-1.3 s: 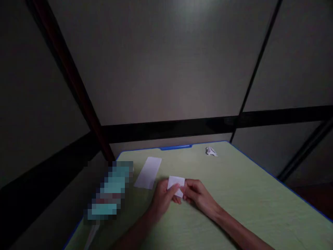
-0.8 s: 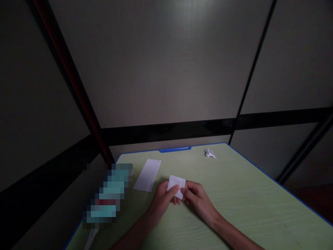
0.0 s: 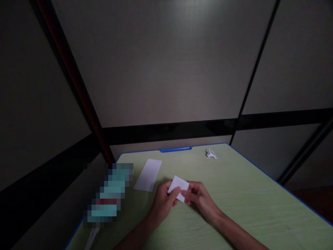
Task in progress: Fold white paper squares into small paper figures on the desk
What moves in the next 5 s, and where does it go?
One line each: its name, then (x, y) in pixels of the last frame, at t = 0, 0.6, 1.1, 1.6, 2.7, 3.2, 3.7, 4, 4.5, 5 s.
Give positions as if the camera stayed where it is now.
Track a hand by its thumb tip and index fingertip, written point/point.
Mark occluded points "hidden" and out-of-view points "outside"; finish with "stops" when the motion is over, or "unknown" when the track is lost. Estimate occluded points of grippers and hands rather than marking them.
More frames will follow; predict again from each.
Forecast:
folded white paper square: (178, 188) (178, 188) (178, 188) (178, 191) (178, 189) (178, 191) (180, 195) (180, 195) (181, 196) (183, 198)
left hand: (182, 187)/(181, 192) (181, 187)/(182, 192) (179, 188)/(181, 193) (180, 189)/(182, 195) (180, 187)/(182, 191) (181, 188)/(181, 194) (183, 193)/(181, 198) (183, 193)/(182, 199) (185, 195)/(183, 199) (187, 200)/(183, 202)
right hand: (181, 189)/(186, 200) (184, 190)/(187, 192) (185, 189)/(186, 195) (186, 187)/(186, 191) (185, 193)/(187, 193) (189, 191)/(188, 195) (189, 196)/(186, 195) (189, 197)/(185, 197) (189, 196)/(185, 197) (185, 191)/(187, 195)

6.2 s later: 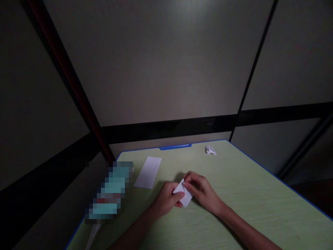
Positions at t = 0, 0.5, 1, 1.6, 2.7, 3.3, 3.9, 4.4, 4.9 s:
folded white paper square: (183, 192) (183, 192) (182, 191) (181, 192) (181, 195) (182, 196) (182, 197) (177, 180) (178, 182)
left hand: (187, 194)/(185, 196) (188, 193)/(185, 196) (186, 187)/(184, 194) (186, 188)/(184, 195) (186, 189)/(182, 197) (186, 192)/(183, 199) (187, 192)/(183, 200) (179, 181)/(179, 183) (180, 183)/(182, 187)
right hand: (184, 183)/(186, 188) (184, 181)/(186, 186) (183, 183)/(186, 187) (182, 181)/(187, 187) (180, 186)/(186, 191) (183, 186)/(188, 192) (181, 183)/(188, 194) (181, 185)/(188, 190) (182, 186)/(182, 175)

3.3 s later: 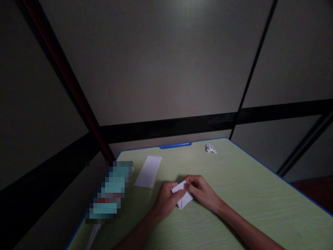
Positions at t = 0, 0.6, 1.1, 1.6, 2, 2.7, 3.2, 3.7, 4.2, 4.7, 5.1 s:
folded white paper square: (182, 194) (182, 196) (178, 179) (178, 181) (179, 182) (179, 183) (179, 182) (180, 183) (179, 183) (175, 180) (175, 180)
left hand: (186, 191)/(183, 197) (187, 191)/(184, 199) (179, 180)/(179, 182) (181, 181)/(183, 185) (182, 182)/(184, 185) (183, 182)/(183, 187) (183, 182)/(184, 184) (183, 182)/(185, 184) (181, 182)/(184, 183) (180, 179)/(181, 180) (180, 179)/(181, 179)
right hand: (184, 185)/(189, 191) (181, 182)/(189, 192) (182, 183)/(188, 189) (183, 185)/(182, 174) (183, 184)/(185, 175) (184, 180)/(188, 181) (184, 183)/(183, 178) (183, 183)/(185, 182) (186, 184)/(183, 188) (184, 182)/(184, 183) (183, 181)/(185, 187)

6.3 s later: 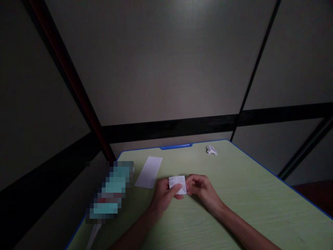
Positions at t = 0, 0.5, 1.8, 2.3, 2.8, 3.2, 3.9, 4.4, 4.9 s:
right hand: (184, 189)/(187, 188) (182, 185)/(186, 188) (184, 180)/(186, 186) (182, 183)/(186, 191) (182, 187)/(187, 197) (180, 187)/(182, 195) (180, 192)/(179, 197) (184, 185)/(184, 182) (185, 184)/(181, 179)

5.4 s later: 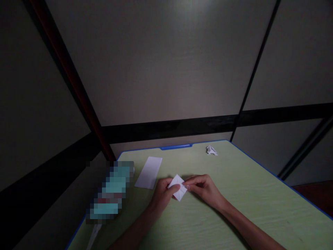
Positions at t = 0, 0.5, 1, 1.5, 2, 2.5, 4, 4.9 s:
folded white paper square: (178, 187) (182, 194) (183, 195) (183, 194) (183, 192) (182, 195) (179, 187) (179, 189)
left hand: (182, 186)/(182, 189) (183, 191)/(185, 195) (184, 192)/(186, 198) (185, 190)/(187, 195) (185, 188)/(187, 194) (187, 190)/(184, 196) (184, 188)/(186, 189) (185, 186)/(185, 192)
right hand: (185, 187)/(182, 186) (186, 189)/(186, 191) (185, 187)/(187, 189) (184, 185)/(187, 187) (186, 178)/(189, 182) (182, 187)/(189, 194) (185, 187)/(191, 194) (185, 190)/(191, 190)

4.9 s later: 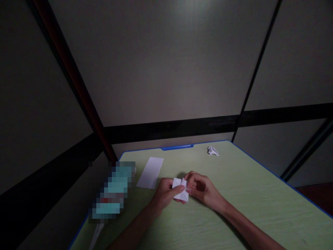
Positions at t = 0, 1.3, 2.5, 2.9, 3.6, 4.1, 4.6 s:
left hand: (186, 186)/(186, 192) (185, 185)/(186, 187) (187, 188)/(189, 191) (183, 188)/(180, 189) (181, 180)/(177, 188) (183, 183)/(183, 188) (182, 181)/(182, 187)
right hand: (187, 190)/(192, 191) (186, 186)/(190, 188) (185, 187)/(192, 190) (184, 185)/(190, 189) (182, 192)/(189, 185) (184, 189)/(189, 179) (187, 185)/(186, 184)

